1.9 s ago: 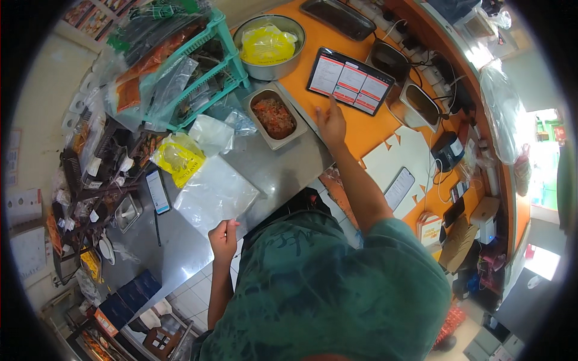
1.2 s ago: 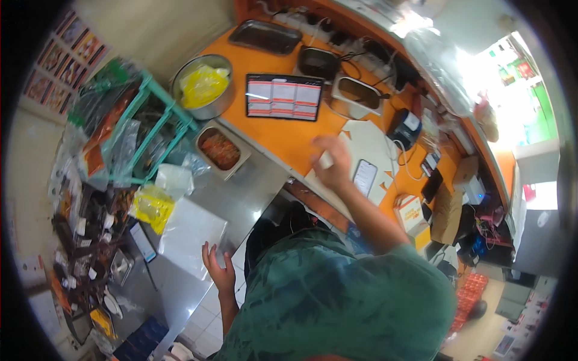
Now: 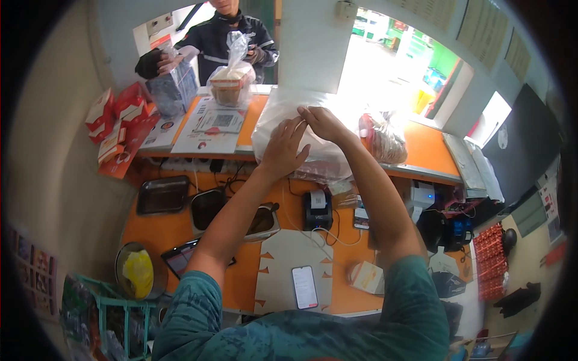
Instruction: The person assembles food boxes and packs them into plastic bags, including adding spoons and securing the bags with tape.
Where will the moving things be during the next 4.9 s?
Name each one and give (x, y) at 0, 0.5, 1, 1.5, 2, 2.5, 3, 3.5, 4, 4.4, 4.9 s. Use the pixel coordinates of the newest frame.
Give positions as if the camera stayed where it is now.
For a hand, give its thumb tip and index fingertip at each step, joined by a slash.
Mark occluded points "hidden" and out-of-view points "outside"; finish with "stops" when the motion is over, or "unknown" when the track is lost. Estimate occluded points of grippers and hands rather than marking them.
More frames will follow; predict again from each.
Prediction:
clear plastic carrier bag: (303, 134) (307, 133) (404, 152) (430, 254) (302, 318) (280, 343) outside outside outside outside outside
left hand: (307, 147)/(306, 125) (309, 145)/(303, 127) (299, 126)/(292, 118) (338, 227)/(336, 209) (163, 325)/(207, 312) outside outside outside outside outside outside
right hand: (299, 112)/(305, 121) (309, 114)/(314, 123) (518, 123)/(514, 107) (475, 245)/(485, 199) (384, 288)/(350, 248) (317, 338)/(305, 335) outside outside outside outside outside

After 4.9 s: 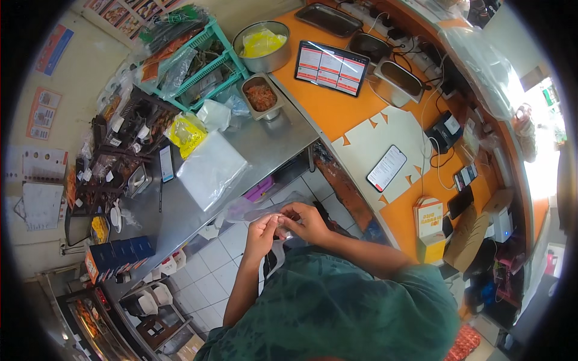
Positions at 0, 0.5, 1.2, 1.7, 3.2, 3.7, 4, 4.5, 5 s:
clear plastic carrier bag: (257, 215) (265, 208) (270, 221) (261, 211) (254, 226) (216, 249) (202, 257) (207, 264) (211, 258)
left hand: (274, 213)/(284, 221) (282, 214)/(287, 223) (277, 222)/(280, 233) (260, 225)/(266, 238) (260, 221)/(263, 223) (197, 252)/(198, 249) (220, 265)/(218, 261) (208, 272)/(220, 275) (211, 263)/(215, 266)
right hand: (282, 220)/(284, 212) (288, 224)/(292, 220) (281, 224)/(283, 222) (267, 234)/(269, 228) (267, 229)/(268, 225) (241, 242)/(239, 239) (195, 245)/(193, 245) (191, 248)/(194, 249) (196, 244)/(203, 243)

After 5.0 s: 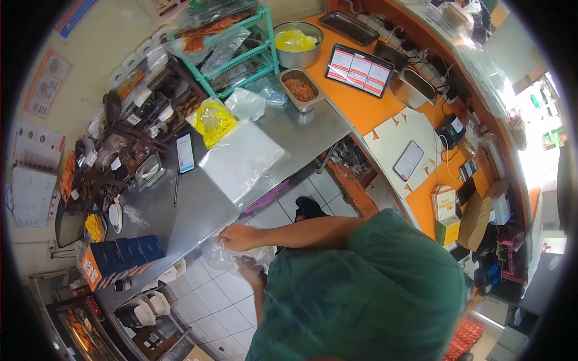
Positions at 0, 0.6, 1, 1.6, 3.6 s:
clear plastic carrier bag: (237, 255) (257, 244) (260, 230) (243, 250) (253, 288)
left hand: (233, 261)/(238, 264) (244, 241)/(243, 237) (230, 228)/(235, 229) (214, 283)/(213, 279) (260, 323)/(261, 325)
right hand: (226, 238)/(231, 237) (255, 231)/(258, 229) (264, 214)/(263, 210) (257, 220)/(253, 217) (245, 255)/(245, 252)

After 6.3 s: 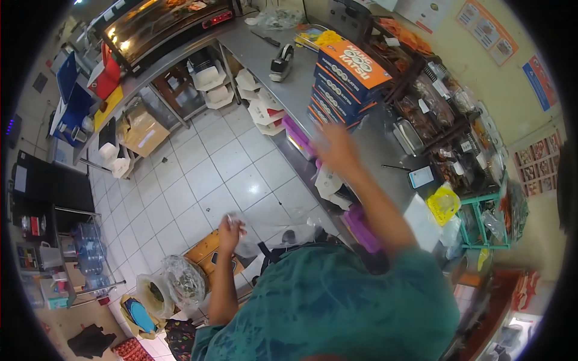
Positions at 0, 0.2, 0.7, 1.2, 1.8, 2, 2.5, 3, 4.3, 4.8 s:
clear plastic carrier bag: (275, 226) (272, 215) (264, 206) (292, 197) (421, 218) (418, 207) (376, 202) (380, 192) (389, 170) (402, 135)
orange and blue food box: (354, 67) (355, 64) (288, 180) (250, 167) (415, 177) (406, 174) (384, 163) (379, 157) (378, 147) (386, 136)
left hand: (239, 225)/(238, 222) (246, 203)/(237, 190) (222, 179)/(225, 172) (363, 265)/(345, 216) (431, 298)/(447, 251) (437, 269)/(448, 227) (342, 164)/(343, 169) (360, 185)/(364, 190) (381, 188)/(375, 177) (384, 144)/(388, 141)
right hand: (318, 156)/(324, 141) (347, 67)/(363, 37) (294, 185)/(270, 148) (245, 164)/(251, 160) (408, 167)/(432, 177) (393, 167)/(423, 167) (374, 155)/(398, 169) (362, 151)/(391, 162) (366, 149)/(377, 149) (407, 112)/(411, 97)

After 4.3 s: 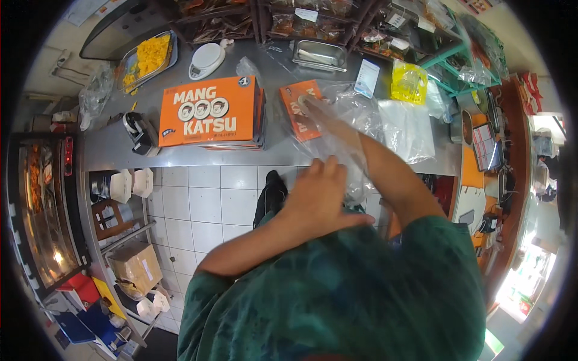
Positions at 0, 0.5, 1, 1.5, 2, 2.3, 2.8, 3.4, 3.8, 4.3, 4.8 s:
clear plastic carrier bag: (341, 135) (335, 126) (332, 144) (354, 122) (366, 123) (356, 108) (320, 144) (327, 131) (330, 116) (316, 123) (328, 133)
orange and blue food box: (209, 112) (209, 112) (293, 58) (344, 91) stops
orange and blue food box: (215, 144) (215, 144) (215, 144) (215, 144) (215, 144) (215, 144) (219, 114) (346, 124) (302, 99) stops
orange and blue food box: (222, 148) (222, 148) (222, 148) (222, 148) (222, 148) (222, 148) (222, 148) (222, 148) (222, 148) (222, 148) (237, 64)
left hand: (360, 196)/(343, 186) (325, 161)/(325, 151) (299, 163)/(294, 149) (354, 164)/(349, 121) (348, 119)/(346, 93) (325, 123)/(318, 91) (334, 189)/(327, 184) (300, 143)/(298, 137) (342, 149)/(336, 129) (357, 194)/(363, 154) (316, 169)/(318, 161)
right hand: (294, 120)/(302, 104) (313, 85)/(295, 49) (309, 94)/(253, 19) (327, 103)/(339, 84) (364, 132)/(371, 115) (416, 124)/(428, 117) (222, 146)/(197, 99) (337, 124)/(306, 105) (309, 122)/(321, 92) (331, 26)/outside (252, 90)/(233, 29)

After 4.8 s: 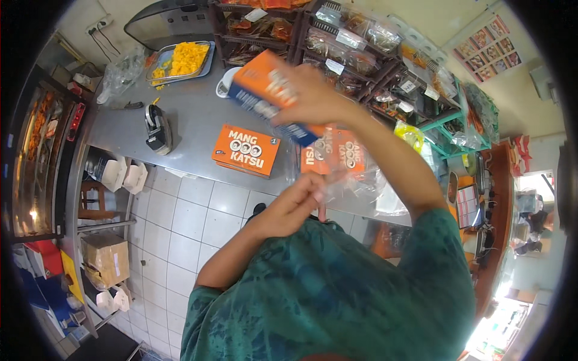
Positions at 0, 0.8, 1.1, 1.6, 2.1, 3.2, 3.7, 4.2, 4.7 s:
clear plastic carrier bag: (336, 171) (359, 153) (349, 145) (327, 142) (325, 161) (324, 145) (343, 161) (370, 152) (371, 157)
orange and blue food box: (275, 97) (362, 143) (354, 139) (354, 139) (354, 139) (354, 139) (354, 139) hidden hidden
orange and blue food box: (246, 150) (246, 150) (246, 150) (243, 149) (380, 145) (325, 142) stops
orange and blue food box: (244, 171) (244, 171) (244, 171) (244, 171) (244, 171) (232, 149) (414, 132) (383, 144) (385, 156)
left hand: (321, 199)/(323, 193) (339, 168)/(333, 166) (336, 161)/(327, 160) (333, 219)/(329, 203) (287, 141)/(291, 142) (331, 226)/(346, 199) (317, 164)/(304, 113) (338, 180)/(344, 127) (349, 140)/(356, 105)
right hand: (280, 123)/(277, 65) (340, 150)/(370, 131) (401, 154)/(407, 139) (246, 174)/(235, 131) (403, 159)/(346, 122) (241, 170)/(223, 133) (388, 163)/(375, 100) (349, 143)/(369, 121) (371, 170)/(373, 159)

